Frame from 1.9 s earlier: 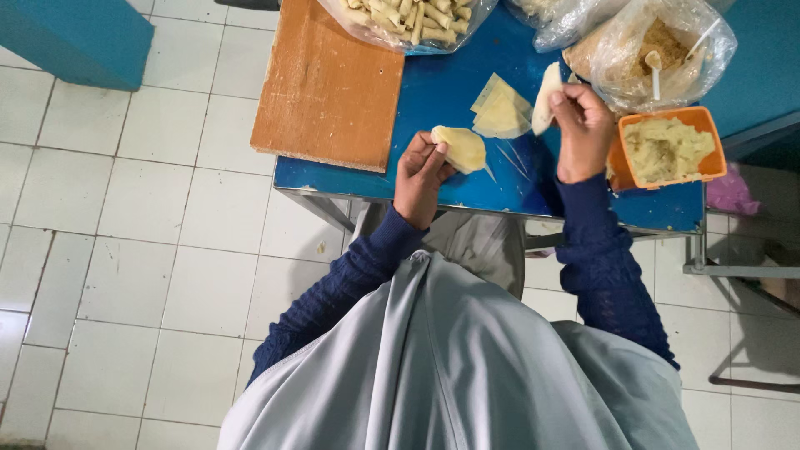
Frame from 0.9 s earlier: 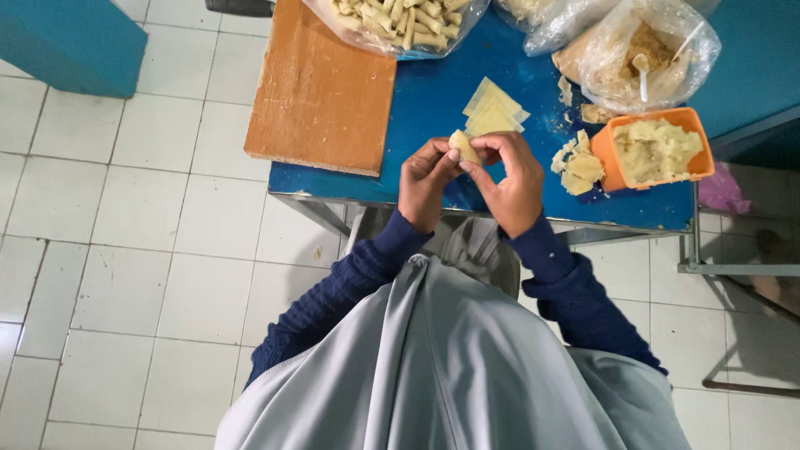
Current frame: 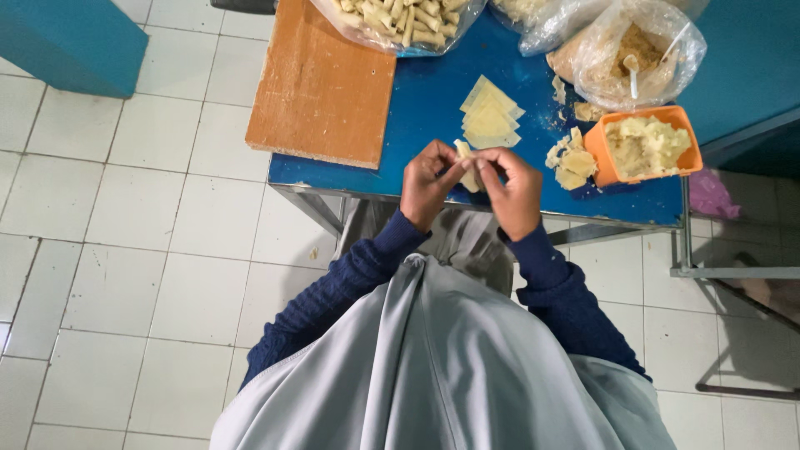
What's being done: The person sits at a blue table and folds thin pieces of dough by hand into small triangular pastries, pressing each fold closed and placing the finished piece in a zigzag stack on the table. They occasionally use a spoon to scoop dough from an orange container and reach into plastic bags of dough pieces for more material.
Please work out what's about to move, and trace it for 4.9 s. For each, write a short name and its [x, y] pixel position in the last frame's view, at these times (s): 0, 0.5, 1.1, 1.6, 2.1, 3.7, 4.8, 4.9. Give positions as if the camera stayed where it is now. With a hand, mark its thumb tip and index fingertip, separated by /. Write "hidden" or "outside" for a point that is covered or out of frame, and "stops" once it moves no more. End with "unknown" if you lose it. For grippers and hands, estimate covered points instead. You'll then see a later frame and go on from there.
thin pale dough sheet: hidden [520, 118] [489, 137] hidden hidden hidden hidden hidden
small bunch of thin dough sheets: [468, 166] [442, 163] [446, 147] [485, 154] [491, 148] [490, 156] stops
left hand: [467, 163]/[456, 164] [436, 165]/[421, 134] [445, 147]/[434, 137] [474, 161]/[467, 143] [482, 173]/[486, 146] [484, 179]/[486, 157] [476, 178]/[480, 153] [475, 178]/[479, 153]
right hand: [483, 163]/[477, 159] [538, 115]/[537, 111] [490, 157]/[484, 147] [499, 153]/[507, 151] [510, 137]/[516, 123] outside [544, 6]/outside [535, 13]/outside

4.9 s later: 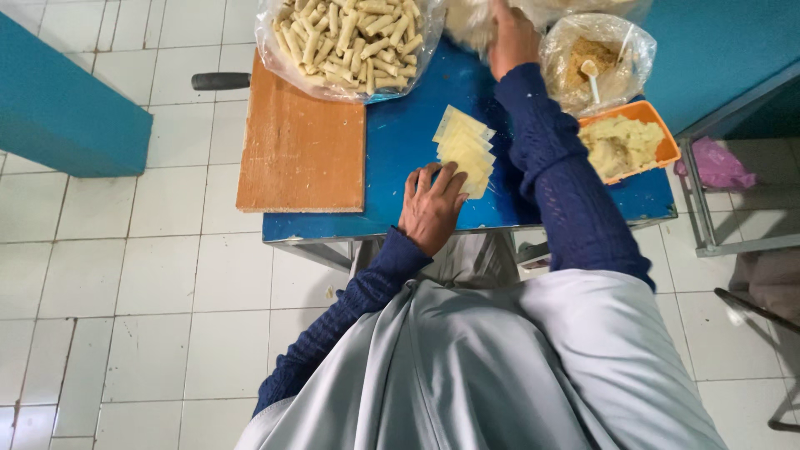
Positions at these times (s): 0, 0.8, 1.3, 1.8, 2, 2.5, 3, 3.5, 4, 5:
folded bunch of thin dough sheets: hidden hidden hidden [514, 55] [490, 147] [452, 163] [454, 187] [456, 202] [447, 198] [430, 180]
left hand: [465, 199]/[464, 174] [464, 200]/[464, 176] [466, 198]/[465, 175] [461, 187]/[465, 163] [457, 156]/[462, 147] [458, 181]/[457, 174] [459, 188]/[457, 195] [458, 197]/[452, 198] [443, 194]/[441, 199] [423, 187]/[422, 186]
right hand: [494, 34]/outside [495, 24]/outside [494, 8]/outside [510, 52]/[524, 36] [486, 151]/[481, 128] [461, 178]/[471, 165] [468, 192]/[468, 185] [468, 198]/[463, 194] [491, 183]/[486, 184] [473, 192]/[467, 183]

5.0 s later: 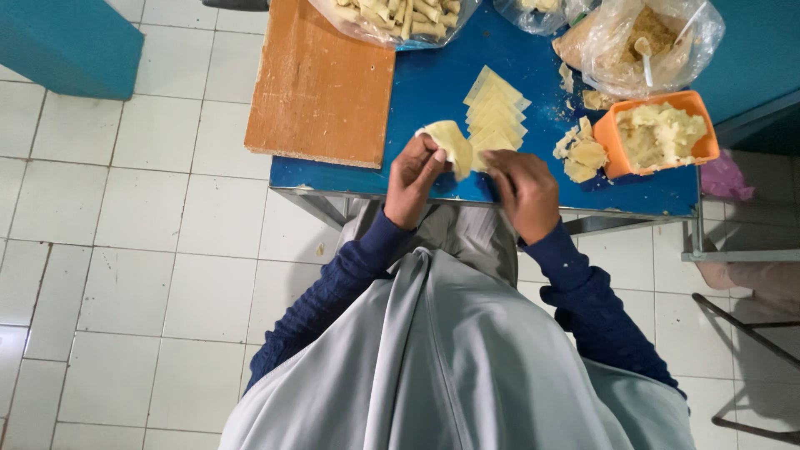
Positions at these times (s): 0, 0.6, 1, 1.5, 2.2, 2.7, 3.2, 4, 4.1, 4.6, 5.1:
folded bunch of thin dough sheets: [450, 146] [470, 173] [460, 173] [446, 153] [461, 164] [431, 159] [431, 161] [483, 192] [483, 185] [493, 190] [493, 190]
thin pale dough sheet: hidden hidden [533, 137] [491, 157] [488, 158] [486, 158] hidden hidden hidden hidden hidden
thin pale dough sheet: hidden hidden hidden hidden [492, 165] [510, 180] [481, 174] [490, 160] hidden hidden hidden
left hand: [442, 153]/[440, 152] [468, 171]/[462, 171] [447, 163]/[438, 167] [429, 157]/[420, 155] [457, 181]/[446, 175] [430, 165]/[420, 163] [433, 163]/[419, 165] [473, 189]/[455, 178] [474, 184]/[461, 169] [477, 193]/[479, 180] [474, 195]/[472, 171]
right hand: [493, 166]/[489, 155] [488, 168]/[486, 164] [551, 134]/[548, 133] [498, 182]/[488, 169] [513, 168]/[520, 167] [515, 169]/[513, 165] [499, 157]/[500, 144] [491, 195]/[506, 187] [491, 188]/[511, 172] [524, 180]/[538, 158] [596, 175]/[637, 138]

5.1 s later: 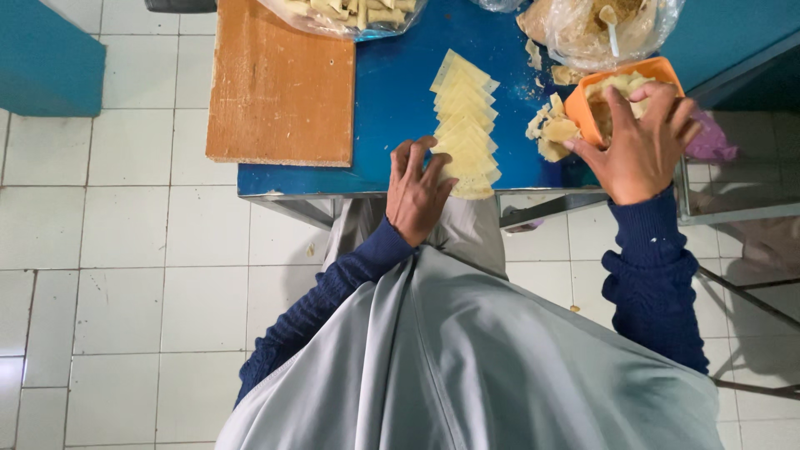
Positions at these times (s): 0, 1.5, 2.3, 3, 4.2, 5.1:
left hand: [453, 183]/[448, 158] [427, 176]/[431, 157] [456, 192]/[453, 153] [459, 183]/[452, 164] [471, 188]/[451, 165] [463, 165]/[452, 112]
right hand: [575, 151]/[612, 109] [586, 149]/[621, 127] [520, 158]/[498, 146] [515, 150]/[480, 132] [514, 125]/[464, 112] [485, 100]/[458, 81]

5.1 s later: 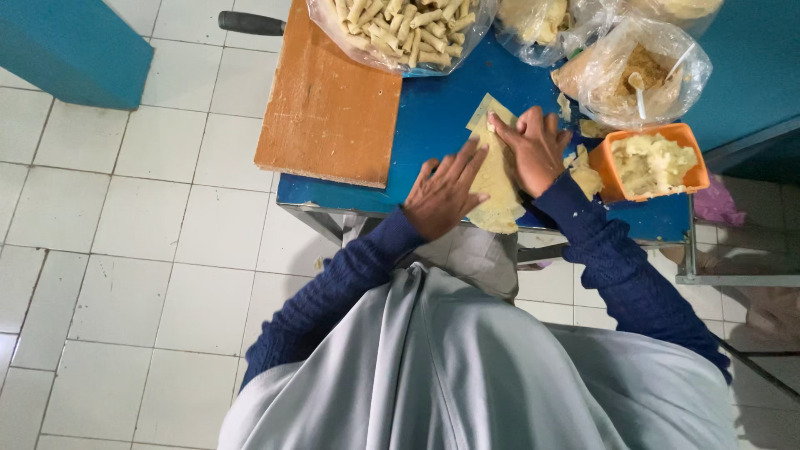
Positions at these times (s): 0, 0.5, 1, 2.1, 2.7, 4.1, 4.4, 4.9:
left hand: [485, 199]/[480, 148] [486, 178]/[476, 141] [492, 175]/[473, 147] [478, 160]/[468, 142] [479, 158]/[475, 132] [470, 220]/[473, 188] stops
right hand: [511, 142]/[488, 121] [525, 144]/[486, 122] [540, 116]/[515, 92] [608, 240]/[593, 194] [511, 110]/[492, 92] [636, 246]/[631, 205] [667, 230]/[671, 195] [653, 227]/[655, 188]

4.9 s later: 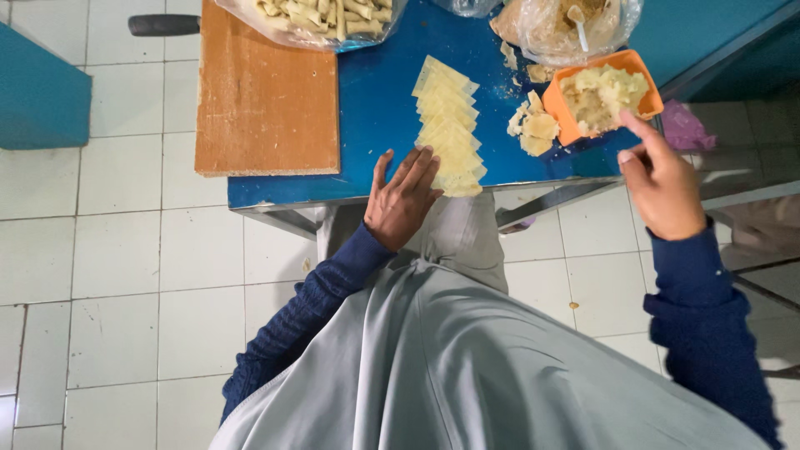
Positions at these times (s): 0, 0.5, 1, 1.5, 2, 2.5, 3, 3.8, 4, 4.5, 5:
small white plastic spoon: [579, 24] [579, 24] [583, 19] [586, 4] [580, 16] [598, 26] [476, 177] [470, 181] [471, 181] [594, 52] [573, 30]
left hand: [437, 192]/[435, 160] [437, 193]/[436, 161] [437, 191]/[437, 162] [437, 191]/[436, 162] [431, 183]/[425, 163] [432, 179]/[418, 164] [429, 177]/[419, 166] [441, 178]/[436, 165] [441, 178]/[435, 163] [441, 201]/[443, 169] [444, 189]/[446, 168]
right hand: [619, 163]/[615, 123] [622, 157]/[625, 126] [601, 39]/[604, 30] [604, 7]/[600, 4] [603, 19]/[597, 22] [632, 50]/[626, 39] [508, 187]/[505, 181] [506, 204]/[500, 196] [508, 204]/[500, 194] [624, 94]/[619, 84] [484, 221]/[482, 209]

